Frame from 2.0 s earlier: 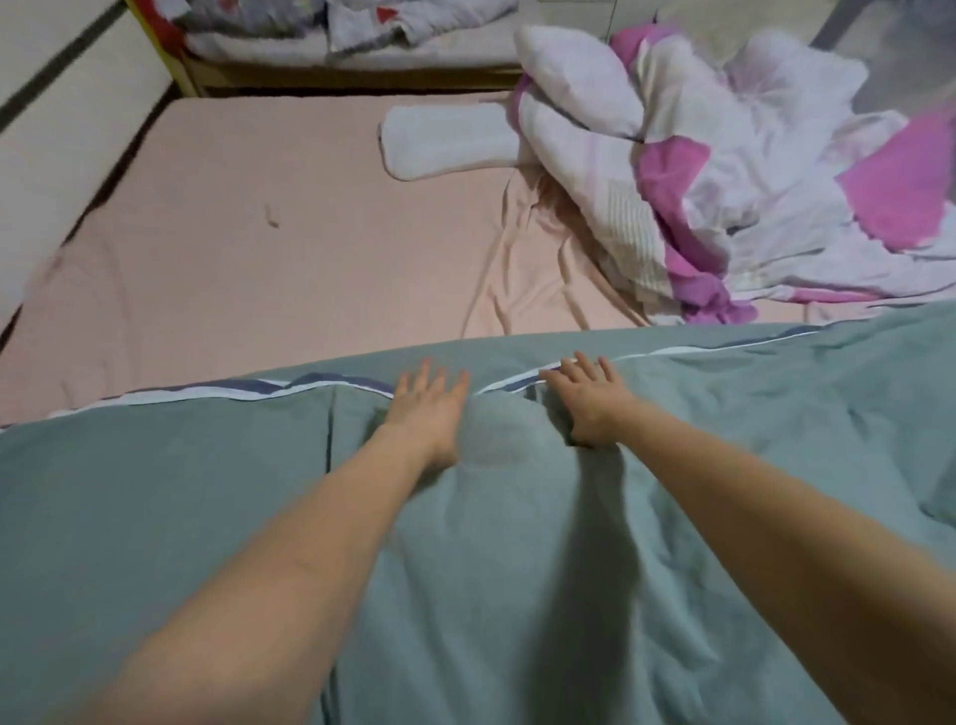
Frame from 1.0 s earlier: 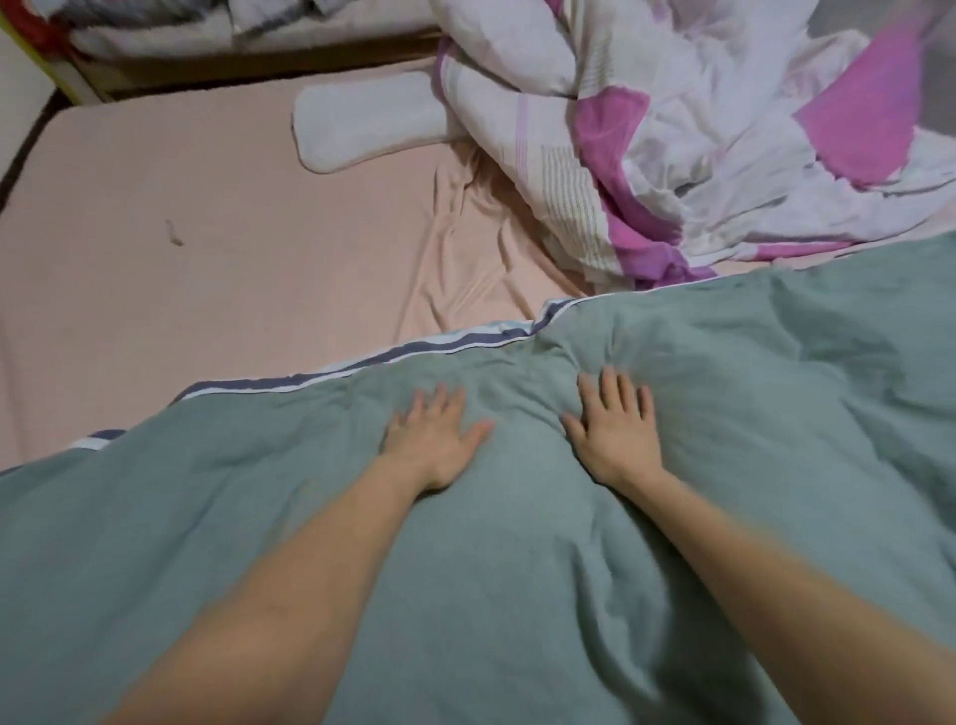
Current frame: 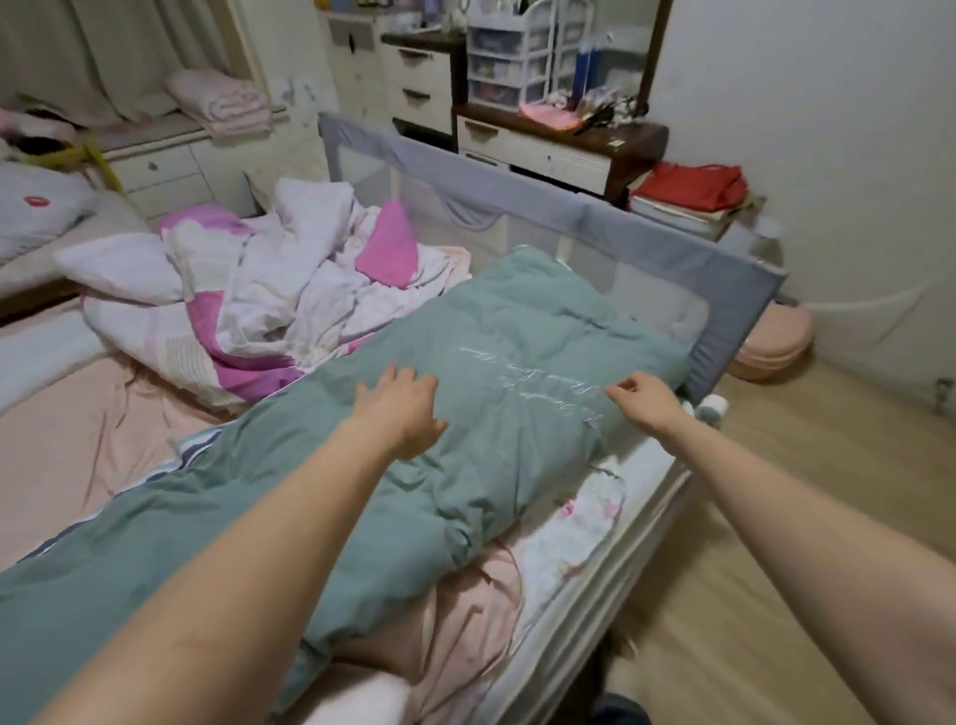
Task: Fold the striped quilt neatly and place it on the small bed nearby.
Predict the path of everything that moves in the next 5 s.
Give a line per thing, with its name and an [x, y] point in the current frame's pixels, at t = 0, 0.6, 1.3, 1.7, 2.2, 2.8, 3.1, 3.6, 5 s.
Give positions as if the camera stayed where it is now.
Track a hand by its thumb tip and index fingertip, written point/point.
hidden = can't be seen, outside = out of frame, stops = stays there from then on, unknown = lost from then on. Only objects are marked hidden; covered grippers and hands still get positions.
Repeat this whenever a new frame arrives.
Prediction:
green quilt with striped lining: [344, 478] [428, 420] [421, 411] [491, 435] [472, 438] [458, 450] [474, 460] [331, 543] [345, 605]
left hand: [446, 416]/[431, 378] [609, 313]/[588, 306] [592, 317]/[582, 330] [639, 280]/[631, 279] [642, 328]/[661, 312] [650, 322]/[636, 320] [652, 276]/[632, 308] [528, 333]/[486, 316] [352, 368]/[330, 389]
right hand: [608, 390]/[624, 407] [635, 331]/[654, 328] [630, 358]/[628, 357] [703, 305]/[716, 307] [693, 359]/[697, 361] [660, 362]/[676, 373] [638, 318]/[634, 321] [533, 369]/[537, 350] [388, 379]/[358, 363]

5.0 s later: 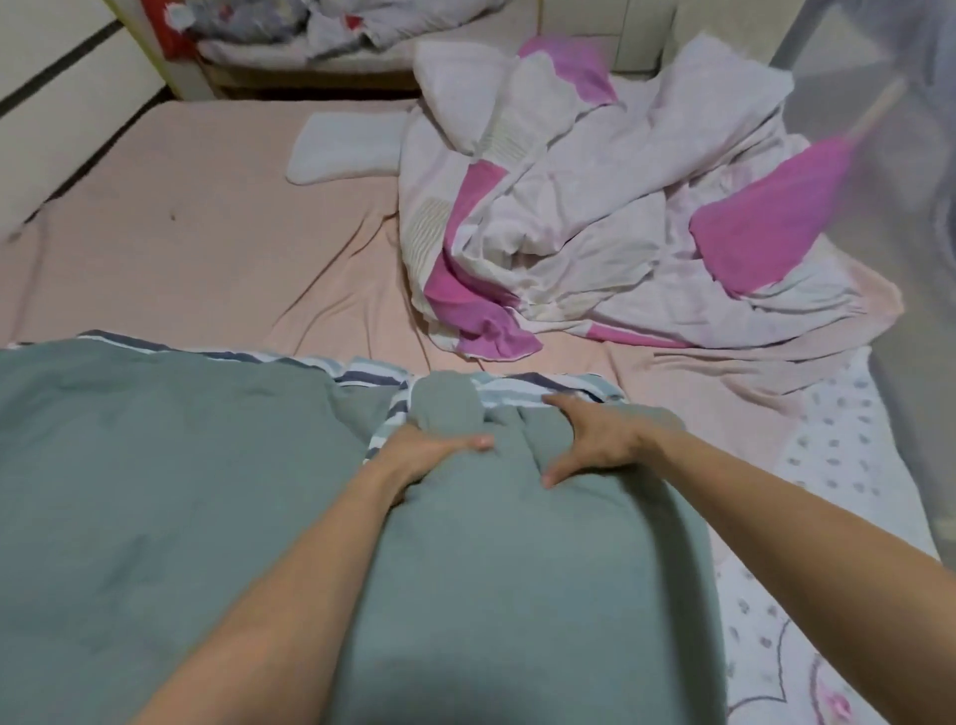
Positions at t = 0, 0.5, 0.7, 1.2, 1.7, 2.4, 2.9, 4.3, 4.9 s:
green quilt with striped lining: [396, 553] [411, 541] [428, 531] [480, 532] [538, 514] [526, 536] [418, 629] [323, 606] [303, 680]
left hand: [498, 442]/[462, 430] [447, 405]/[411, 413] [441, 401]/[424, 414] [491, 328]/[471, 288] [665, 391]/[656, 383] [594, 388]/[575, 345] [457, 524]/[407, 523] [418, 558]/[411, 507] outside
right hand: [542, 488]/[540, 405] [546, 433]/[568, 405] [552, 432]/[560, 419] [614, 326]/[620, 362] [695, 439]/[663, 416] [677, 373]/[697, 355] [559, 549]/[580, 501] [449, 547]/[469, 500] outside

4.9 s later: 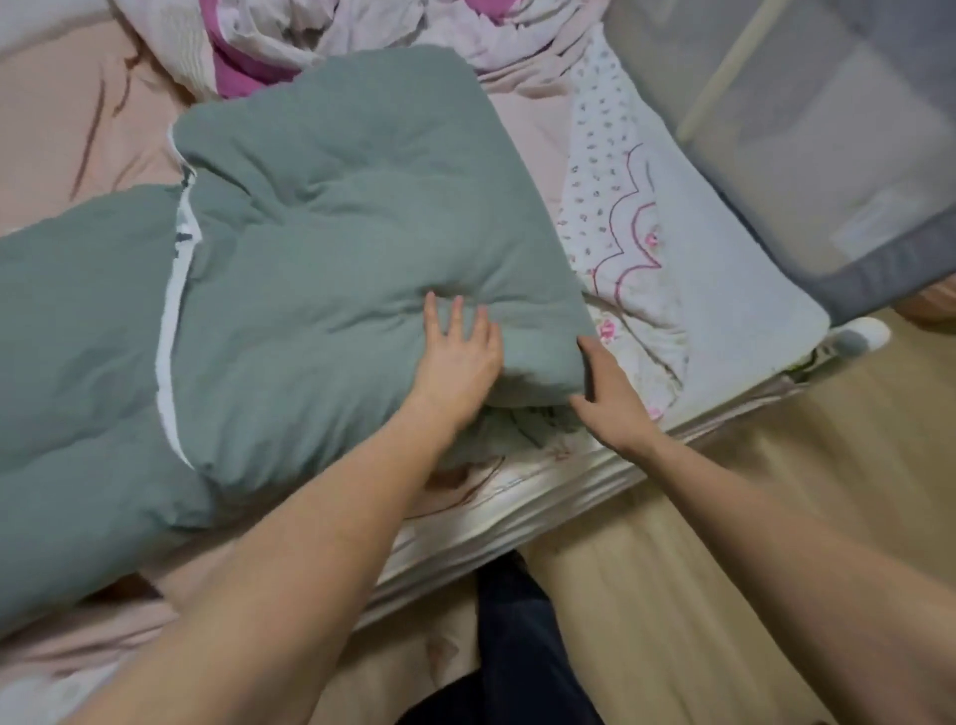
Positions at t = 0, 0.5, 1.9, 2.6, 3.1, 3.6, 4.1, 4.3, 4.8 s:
green quilt with striped lining: [291, 321] [326, 321] [203, 364] [198, 408] [198, 408] [198, 408] outside outside outside
left hand: [477, 347]/[487, 318] [525, 380]/[518, 277] [335, 361]/[359, 360] [21, 439]/[40, 437] outside outside outside outside outside
right hand: [568, 394]/[574, 338] [646, 304]/[637, 272] [354, 349]/[359, 303] [96, 384]/[142, 370] outside outside outside outside outside

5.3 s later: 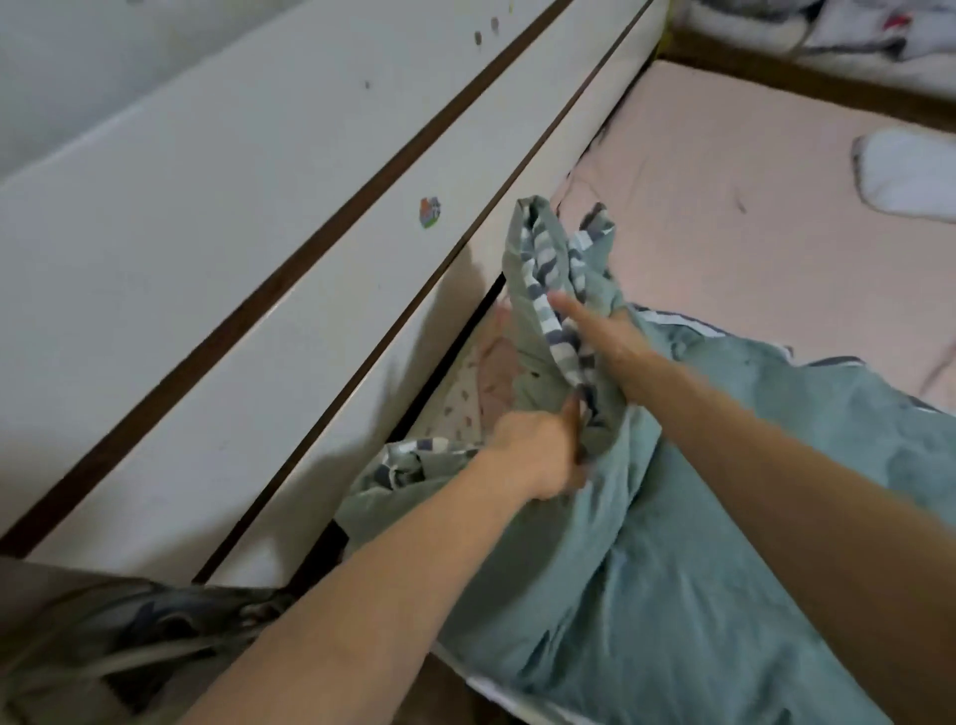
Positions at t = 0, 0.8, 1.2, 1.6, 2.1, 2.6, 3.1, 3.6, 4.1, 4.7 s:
green quilt with striped lining: [672, 501] [581, 393] [623, 477] outside outside outside outside outside outside outside
left hand: [586, 456]/[579, 392] [389, 307]/[384, 282] [485, 379]/[471, 363] outside outside outside outside outside outside/[779, 655] [807, 446]/[780, 458]
right hand: [541, 290]/[571, 312] [473, 174]/[488, 150] [518, 257]/[526, 223] outside outside outside outside outside outside [839, 394]/[834, 366]

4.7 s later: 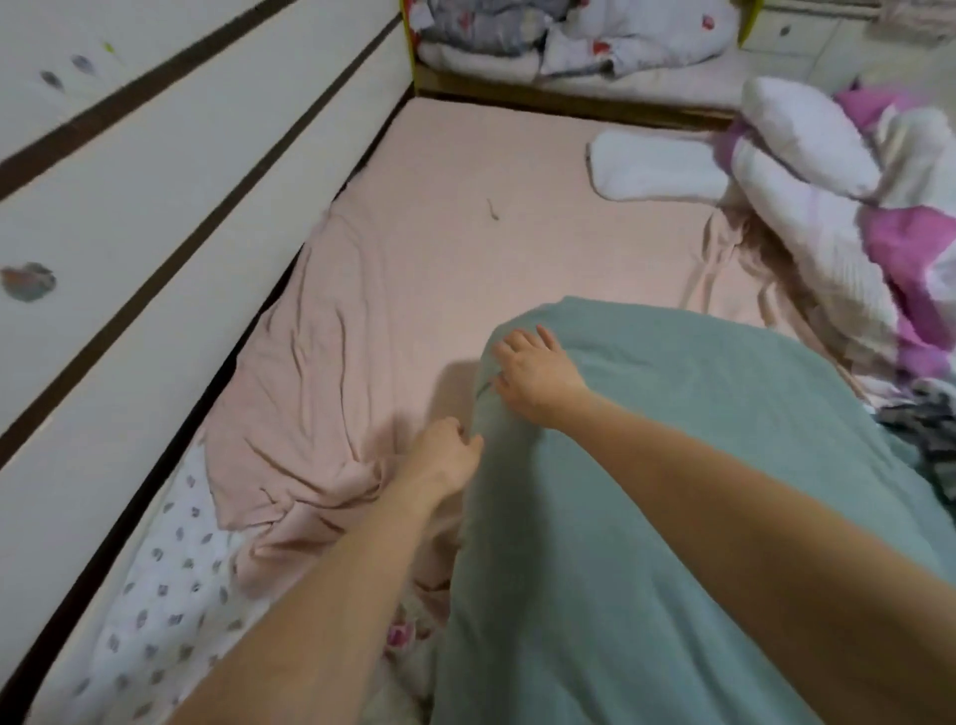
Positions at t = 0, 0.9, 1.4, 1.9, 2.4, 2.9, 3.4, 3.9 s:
green quilt with striped lining: [687, 516] [650, 493] [753, 625] [822, 690] outside outside outside outside
left hand: [478, 433]/[463, 452] [484, 415]/[468, 439] [551, 558]/[466, 561] [580, 581]/[539, 567] [935, 618]/[871, 633] outside outside outside
right hand: [496, 373]/[495, 346] [532, 355]/[542, 332] [561, 557]/[580, 505] [728, 592]/[736, 535] outside outside outside outside

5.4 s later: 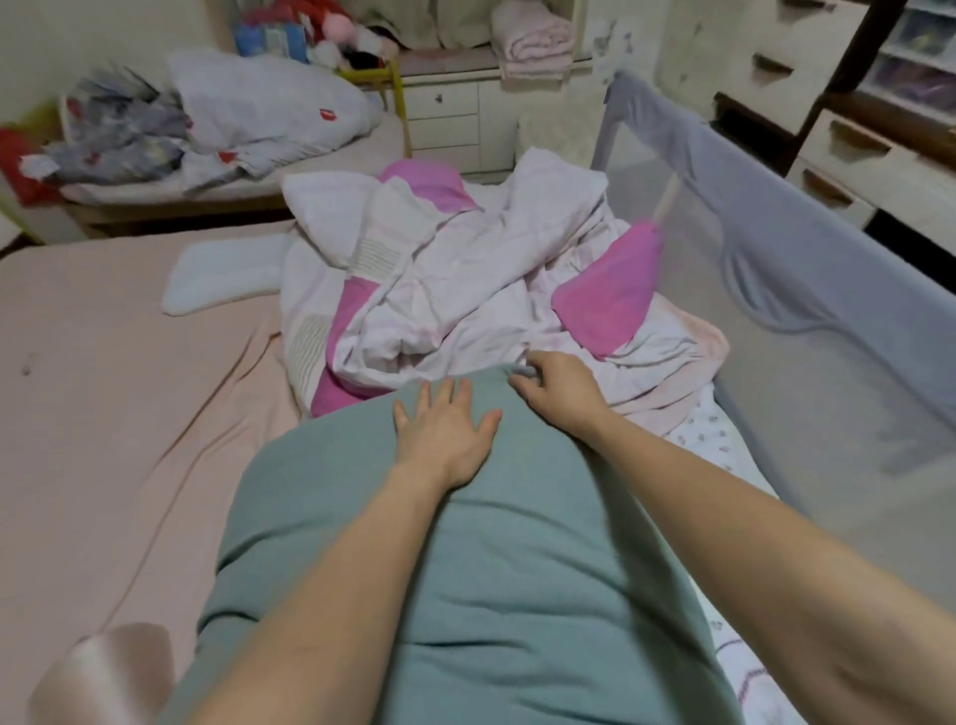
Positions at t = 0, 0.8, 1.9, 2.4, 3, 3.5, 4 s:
green quilt with striped lining: [463, 561] [435, 538] [396, 713] outside outside outside outside
left hand: [495, 405]/[464, 372] [196, 530]/[187, 542] outside outside outside outside outside
right hand: [511, 372]/[532, 383] [237, 470]/[253, 451] [204, 670]/[240, 651] outside outside outside outside

